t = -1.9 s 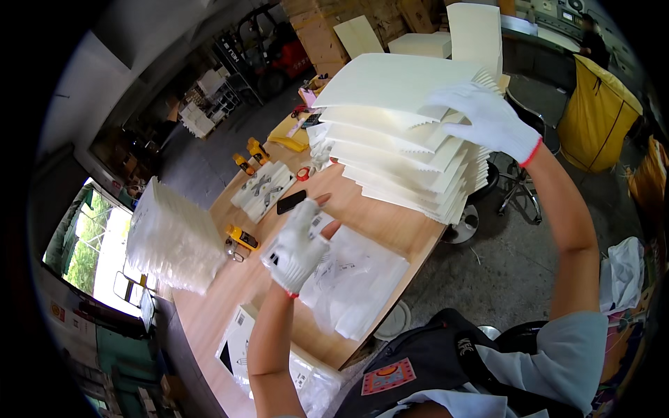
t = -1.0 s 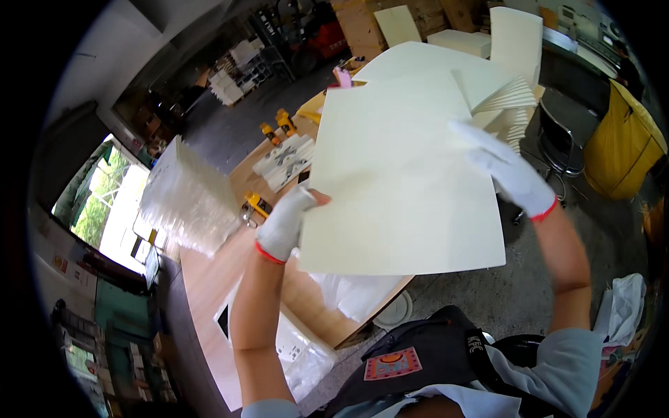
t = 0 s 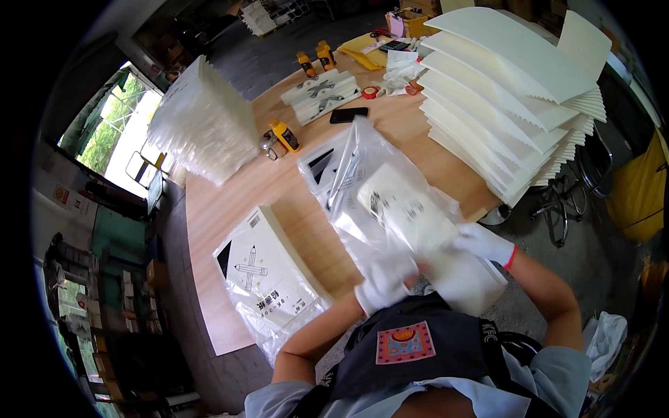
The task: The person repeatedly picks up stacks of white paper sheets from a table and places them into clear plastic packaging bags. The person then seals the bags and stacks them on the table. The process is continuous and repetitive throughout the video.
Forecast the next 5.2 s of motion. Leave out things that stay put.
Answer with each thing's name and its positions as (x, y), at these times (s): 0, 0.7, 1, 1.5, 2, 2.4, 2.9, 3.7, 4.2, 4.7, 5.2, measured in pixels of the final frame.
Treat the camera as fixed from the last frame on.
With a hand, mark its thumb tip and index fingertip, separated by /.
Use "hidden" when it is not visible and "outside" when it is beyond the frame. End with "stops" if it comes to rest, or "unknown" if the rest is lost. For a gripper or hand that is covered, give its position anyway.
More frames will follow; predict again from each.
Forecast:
white paper sheet bundle: (431, 235) (373, 234) (370, 239) (371, 241) (377, 238) (308, 253) (245, 283) (272, 279) stops
clear printed plastic bag: (382, 204) (364, 220) (364, 214) (379, 240) (383, 242) (322, 255) (252, 290) (280, 289) stops
clear printed plastic bag: hidden hidden hidden (339, 179) (339, 179) (339, 179) (339, 179) (380, 200) (386, 200) (390, 209) (425, 218)
left hand: (412, 275)/(420, 270) (408, 271)/(413, 268) (348, 275)/(342, 283) (374, 308)/(367, 305) (362, 310)/(369, 311) (327, 310)/(324, 311) (272, 345)/(266, 346) (393, 230)/(390, 228) (355, 176)/(355, 169) (390, 195)/(392, 182) (418, 152)/(408, 123)
right hand: (451, 244)/(446, 246) (428, 244)/(428, 232) (436, 255)/(442, 251) (453, 294)/(456, 292) (465, 242)/(465, 259) (401, 277)/(390, 283) (312, 298)/(319, 297) (407, 278)/(406, 280) (415, 226)/(423, 229) (382, 217)/(380, 208) (563, 102)/(554, 91)

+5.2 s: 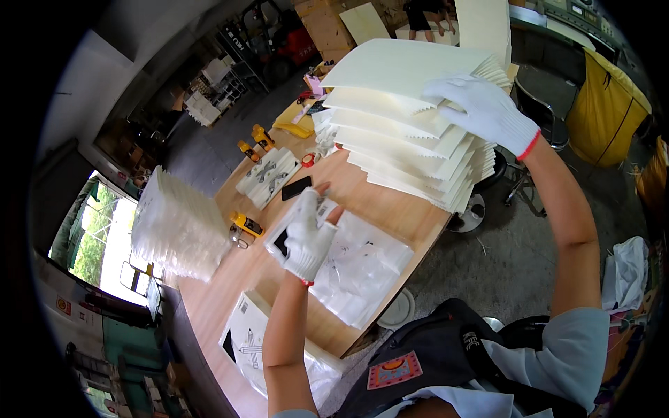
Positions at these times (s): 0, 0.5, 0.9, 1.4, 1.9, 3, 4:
white paper sheet bundle: (408, 69) (409, 105) (376, 175) (392, 252) (392, 278) (357, 301) (329, 292)
clear printed plastic bag: (350, 263) (350, 263) (350, 263) (318, 265) (335, 263) (334, 290) (330, 301)
left hand: (339, 209)/(324, 188) (352, 140)/(364, 140) (331, 222)/(330, 202) (336, 269)/(317, 251) (400, 316)/(408, 309) (351, 349)/(351, 355) (343, 346)/(347, 346)
right hand: (448, 100)/(437, 94) (409, 161)/(393, 140) (423, 165)/(404, 147) (447, 277)/(445, 264) (398, 268)/(395, 270) (416, 288)/(426, 285) (404, 310)/(394, 312)

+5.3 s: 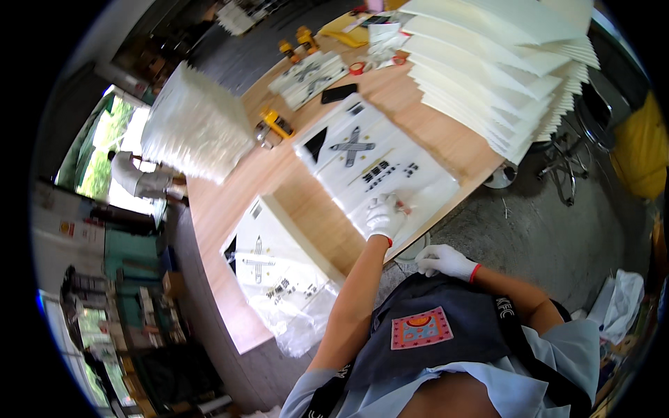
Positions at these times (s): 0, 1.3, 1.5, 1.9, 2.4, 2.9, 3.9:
white paper sheet bundle: (502, 16) (502, 16) (502, 16) (493, 6) outside (460, 98) (434, 206)
clear printed plastic bag: (376, 172) (393, 166) (405, 171) (425, 181) (425, 181) (425, 181) (386, 181)
left hand: (404, 208)/(397, 203) (390, 173)/(387, 155) (376, 173)/(363, 134) (422, 130)/(415, 97) (485, 92)/(486, 79) (386, 85)/(397, 88) (425, 238)/(432, 227)
right hand: (422, 263)/(421, 264) (387, 198)/(380, 188) (463, 171)/(448, 157) (541, 48)/(532, 41) (543, 22)/(542, 18) (568, 103)/(552, 66) (464, 216)/(469, 210)

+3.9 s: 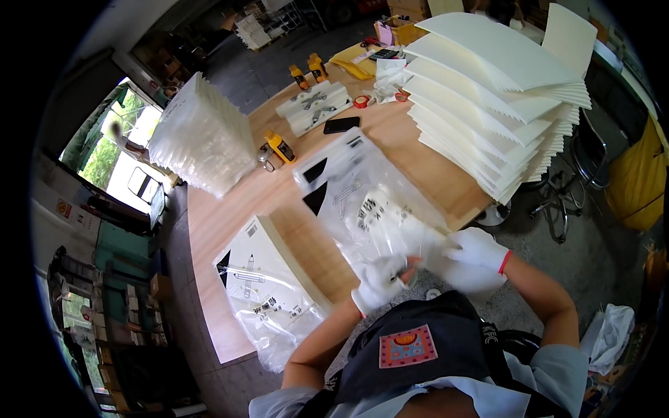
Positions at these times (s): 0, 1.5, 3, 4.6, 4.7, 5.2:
white paper sheet bundle: (423, 240) (389, 250) (261, 281) stops
clear printed plastic bag: (376, 214) (389, 254) (267, 289) stops
clear printed plastic bag: hidden (351, 170) (351, 170) (368, 200) stops
left hand: (408, 271)/(415, 261) (372, 338)/(371, 336) (260, 348)/(256, 350) (407, 240)/(396, 235) (403, 238)/(397, 232) (397, 229)/(395, 228)
right hand: (449, 252)/(454, 247) (464, 307)/(468, 305) (311, 298)/(316, 299) (423, 292)/(419, 282) (425, 290)/(422, 282) (422, 285)/(419, 278)

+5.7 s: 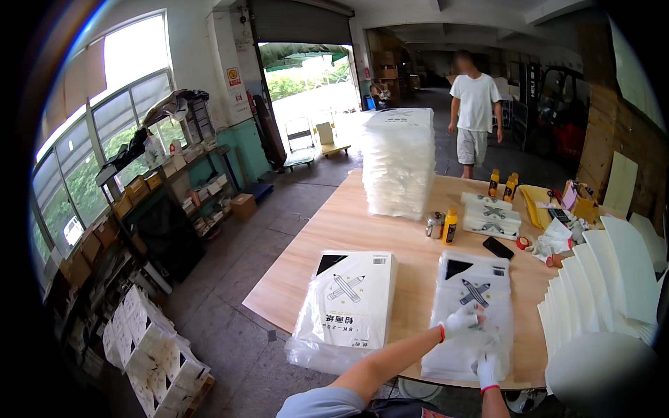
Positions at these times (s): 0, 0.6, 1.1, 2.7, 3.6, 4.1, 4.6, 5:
white paper sheet bundle: (638, 266) (638, 266) (638, 266) (538, 364) (482, 337) (452, 357) (446, 363) (456, 346)
clear printed plastic bag: (470, 317) (476, 321) (510, 332) (510, 332) (483, 315) (464, 321) (449, 364) (453, 354)
left hand: (480, 316)/(486, 307) (495, 344)/(510, 334) (507, 328)/(522, 295) (482, 359)/(497, 328) (504, 386)/(511, 383) (426, 349)/(429, 345) (386, 413)/(383, 410) (384, 394)/(384, 396)
right hand: (481, 352)/(481, 359) (473, 341)/(475, 338) (609, 335)/(615, 317) (520, 413)/(530, 403) (480, 364)/(475, 359) (493, 364)/(497, 365) outside outside

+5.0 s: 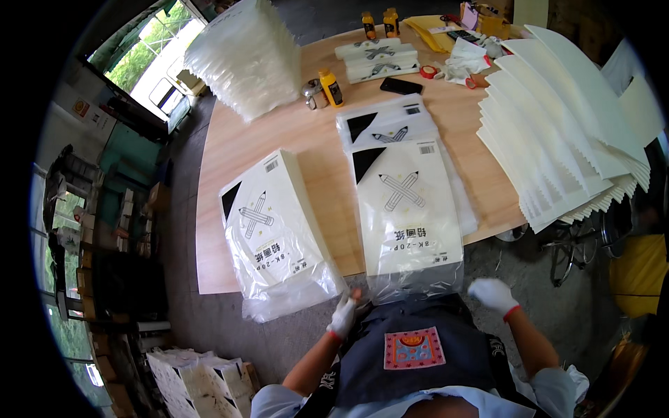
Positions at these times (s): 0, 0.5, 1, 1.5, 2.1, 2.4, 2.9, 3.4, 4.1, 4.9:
white paper sheet bundle: (406, 209) (297, 206) (276, 224) stops
clear printed plastic bag: (408, 219) (298, 220) (279, 238) stops
white paper sheet bundle: (587, 86) (587, 86) (587, 86) (587, 86) (587, 86) (587, 86) (587, 86) (587, 86) (596, 77) (563, 160)
clear printed plastic bag: (392, 125) (392, 125) (392, 125) (409, 178) (406, 180) (407, 178) (424, 186) (431, 196) stops
left hand: (364, 296)/(366, 296) (269, 289)/(270, 289) (246, 287)/(235, 285) (421, 221)/(415, 212) (409, 208)/(409, 205) (401, 181)/(401, 172) (429, 180)/(430, 179) (424, 195)/(427, 154) (556, 152)/(554, 149) (506, 287)/(528, 231)
right hand: (473, 288)/(474, 290) (362, 254)/(358, 257) (336, 295)/(336, 292) (406, 284)/(403, 279) (420, 242)/(414, 242) (422, 202)/(422, 202) (414, 184)/(412, 182) (522, 210)/(515, 195) (621, 127)/(619, 112) (525, 230)/(533, 216)

